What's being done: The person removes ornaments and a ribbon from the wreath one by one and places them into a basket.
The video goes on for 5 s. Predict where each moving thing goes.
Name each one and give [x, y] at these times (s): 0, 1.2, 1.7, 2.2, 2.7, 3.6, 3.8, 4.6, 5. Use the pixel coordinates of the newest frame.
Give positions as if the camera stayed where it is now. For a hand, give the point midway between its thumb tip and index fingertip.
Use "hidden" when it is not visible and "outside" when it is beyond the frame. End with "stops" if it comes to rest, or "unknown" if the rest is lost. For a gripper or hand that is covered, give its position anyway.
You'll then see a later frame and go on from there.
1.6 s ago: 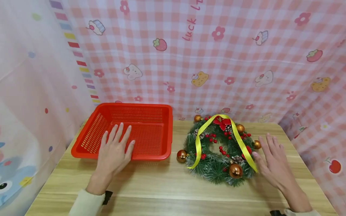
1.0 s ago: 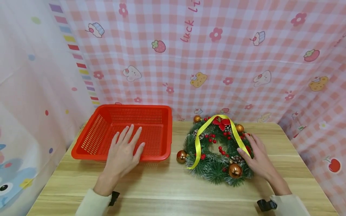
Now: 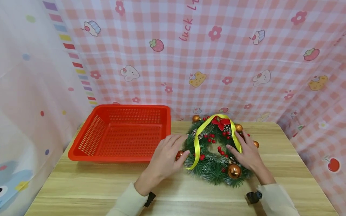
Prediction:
shiny copper ball ornament: [234, 172] [234, 172] [233, 167] [224, 156] [215, 145] [210, 145] [209, 145] [209, 141] [209, 140]
left hand: [187, 142] [233, 163] [234, 162] [226, 150] [216, 137] [210, 136] stops

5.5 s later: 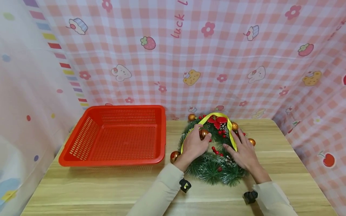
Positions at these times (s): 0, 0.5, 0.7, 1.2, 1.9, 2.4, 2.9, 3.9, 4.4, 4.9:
shiny copper ball ornament: [203, 134] [198, 134] [195, 136] [176, 139] [142, 137] [128, 137] [128, 137] [98, 157] stops
left hand: [204, 128] [201, 126] [198, 126] [183, 128] [150, 128] [136, 129] [135, 130] [149, 129] [166, 132] [167, 133]

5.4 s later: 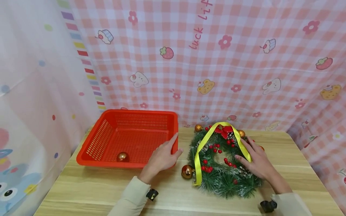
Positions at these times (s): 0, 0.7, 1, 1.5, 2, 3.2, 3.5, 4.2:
right hand: [235, 145] [221, 157] [218, 158] [218, 160] [222, 163] [238, 147] stops

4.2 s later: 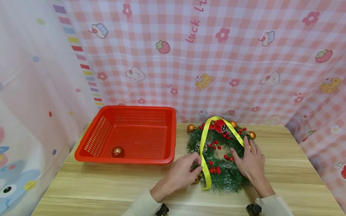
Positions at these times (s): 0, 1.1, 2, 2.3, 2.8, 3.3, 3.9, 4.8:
shiny copper ball ornament: [195, 177] hidden hidden hidden hidden hidden hidden [205, 178]
left hand: [200, 164] [208, 163] [209, 162] [208, 160] [211, 161] [211, 164] [210, 166] [211, 163]

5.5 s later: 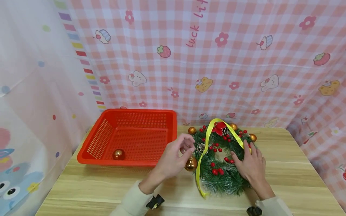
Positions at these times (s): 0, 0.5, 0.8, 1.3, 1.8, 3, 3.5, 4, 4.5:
shiny copper ball ornament: [190, 164] [172, 151] [162, 147] [153, 147] [150, 149] hidden hidden hidden hidden
left hand: [194, 145] [172, 132] [163, 129] [154, 130] [151, 132] [177, 140] stops

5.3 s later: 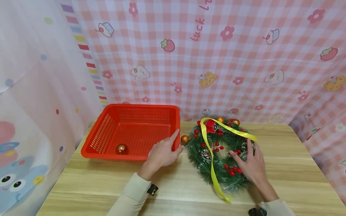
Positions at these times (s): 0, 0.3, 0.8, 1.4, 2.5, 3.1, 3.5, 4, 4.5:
green Christmas wreath: [222, 155] [222, 156] [222, 155] [224, 155] [223, 161] stops
left hand: [180, 136] [180, 136] [180, 136] [180, 136] [180, 136] [180, 136] [180, 136] [182, 139] [200, 170]
right hand: [237, 143] [235, 141] [238, 139] [232, 149] [238, 151] [239, 148] [238, 145] [237, 142] [237, 142]

